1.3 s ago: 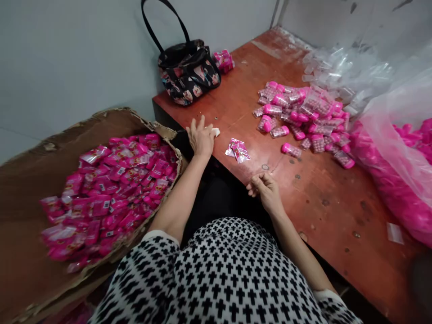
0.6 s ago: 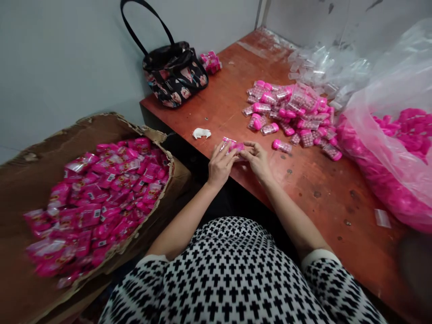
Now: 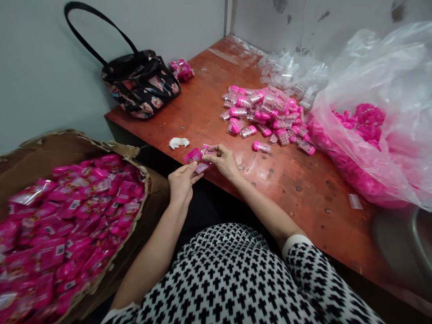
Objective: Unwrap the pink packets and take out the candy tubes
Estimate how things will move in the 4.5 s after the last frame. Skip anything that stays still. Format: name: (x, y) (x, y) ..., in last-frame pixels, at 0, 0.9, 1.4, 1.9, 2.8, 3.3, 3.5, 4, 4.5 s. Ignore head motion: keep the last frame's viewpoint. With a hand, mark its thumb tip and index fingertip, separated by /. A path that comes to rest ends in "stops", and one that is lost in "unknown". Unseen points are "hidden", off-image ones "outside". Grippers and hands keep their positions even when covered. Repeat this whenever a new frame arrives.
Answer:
pink printed wrapper: (194, 157) (212, 162) (214, 158) (220, 159) hidden hidden hidden hidden hidden
pink-capped candy tube: (262, 147) (226, 174) (224, 175) (225, 170) hidden hidden hidden hidden hidden
pink printed wrapper: hidden hidden hidden hidden (207, 153) (215, 153) (214, 153) (197, 163) (200, 164)
pink-capped candy tube: (306, 147) (306, 147) (306, 147) (306, 147) (306, 147) (306, 147) (306, 147) (306, 147) (295, 150)
left hand: (197, 161)/(197, 164) (209, 155)/(210, 158) (222, 162)/(219, 163) (228, 166)/(226, 173) (210, 160)/(208, 151) (213, 162)/(214, 154) (212, 161)/(211, 156) (201, 167)/(199, 167) (201, 162)/(207, 162)
right hand: (202, 154)/(208, 151) (227, 178)/(230, 175) (224, 178)/(228, 176) (226, 174)/(232, 171) (221, 172)/(225, 174) (216, 158)/(222, 151) (214, 157)/(221, 147) (218, 150)/(219, 140) (297, 153)/(291, 149)

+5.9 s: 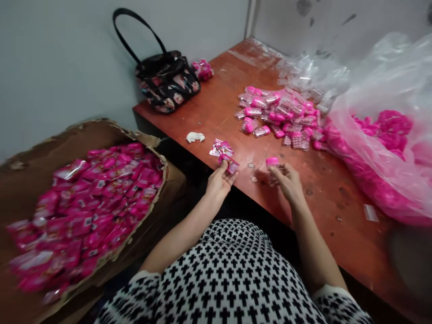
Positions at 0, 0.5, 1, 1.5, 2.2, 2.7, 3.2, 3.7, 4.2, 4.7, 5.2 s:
pink printed wrapper: (229, 164) (232, 161) (235, 157) (233, 156) hidden hidden hidden hidden hidden hidden hidden
pink-capped candy tube: (273, 169) (239, 178) (241, 174) (237, 170) hidden hidden hidden hidden hidden hidden hidden
pink printed wrapper: hidden hidden hidden hidden (219, 149) (227, 150) (225, 159) (215, 157) (222, 157) (226, 151) (226, 153)
pink-capped candy tube: (261, 131) (261, 131) (261, 131) (261, 131) (261, 131) (261, 131) (261, 131) (248, 146) (230, 168) stops
left hand: (226, 161)/(226, 163) (233, 160)/(230, 165) (242, 164)/(238, 171) (242, 167)/(240, 171) (176, 156)/(184, 150) (227, 157)/(228, 151) (226, 159)/(225, 162) (215, 153)/(215, 158) (221, 152)/(221, 157) (232, 158)/(231, 165) (231, 162)/(232, 168)
right hand: (269, 166)/(271, 168) (239, 180)/(241, 176) (240, 179)/(242, 174) (241, 180)/(245, 172) (231, 168)/(235, 174) (234, 153)/(237, 148) (244, 136)/(248, 142) unknown

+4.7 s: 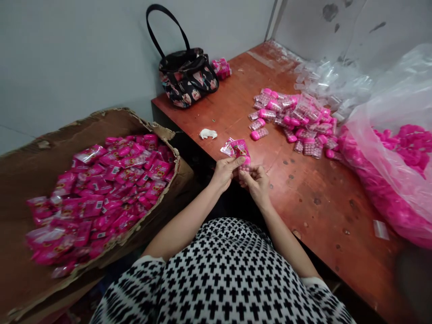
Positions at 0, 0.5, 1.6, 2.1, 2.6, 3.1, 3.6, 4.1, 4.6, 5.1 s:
pink printed wrapper: (240, 150) (240, 153) (237, 152) (239, 151) (237, 154) (239, 157) (239, 157) (238, 158) (236, 161) (237, 164)
left hand: (246, 158)/(244, 164) (245, 162)/(244, 168) (238, 158)/(241, 164) (241, 161)/(240, 167) (241, 163)/(242, 169) (241, 163)/(243, 169) (243, 163)/(245, 170) (245, 166)/(243, 172) (242, 165)/(242, 169) (243, 169)/(242, 176)
right hand: (242, 171)/(247, 170) (242, 171)/(247, 172) (241, 175)/(243, 171) (243, 176)/(245, 173) (242, 177)/(244, 176) (242, 178)/(244, 177) (242, 180)/(244, 179) (243, 178)/(246, 176) (241, 182)/(243, 179) (244, 178)/(247, 180)

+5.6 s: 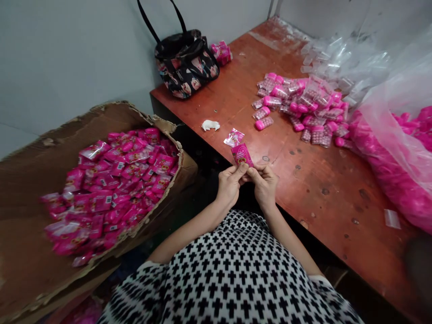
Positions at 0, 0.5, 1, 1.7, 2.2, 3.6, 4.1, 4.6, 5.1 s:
pink printed wrapper: (242, 157) (142, 138) hidden hidden hidden hidden hidden hidden hidden
pink printed wrapper: hidden (233, 137) (233, 137) (234, 136) (240, 149) (235, 148) (236, 140) (238, 140) (243, 139)
pink-capped candy tube: (264, 123) (264, 123) (264, 123) (264, 123) (264, 123) (246, 159) (248, 156) stops
left hand: (248, 165)/(248, 170) (166, 154)/(185, 146) (211, 126)/(212, 119) (235, 143)/(238, 140) (240, 152)/(240, 156) (233, 140)/(234, 146) (241, 140)/(239, 146) (243, 142)/(241, 149) (245, 143)/(244, 150)
right hand: (249, 168)/(252, 169) (242, 162)/(243, 165) (244, 165)/(245, 171) (251, 148)/(252, 151) (244, 144)/(244, 139) (243, 164)/(246, 164) (244, 162)/(248, 163) stops

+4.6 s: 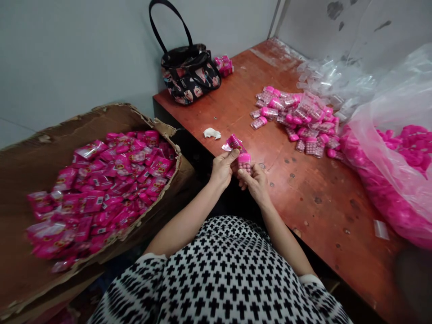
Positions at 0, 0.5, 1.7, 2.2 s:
pink printed wrapper: (236, 147) (240, 146) (244, 150) (188, 134)
pink-capped candy tube: (244, 164) (247, 163) (244, 160) (191, 139)
left hand: (241, 149)/(238, 156) (243, 150)/(241, 157) (246, 160)/(243, 166) (198, 147)/(209, 148)

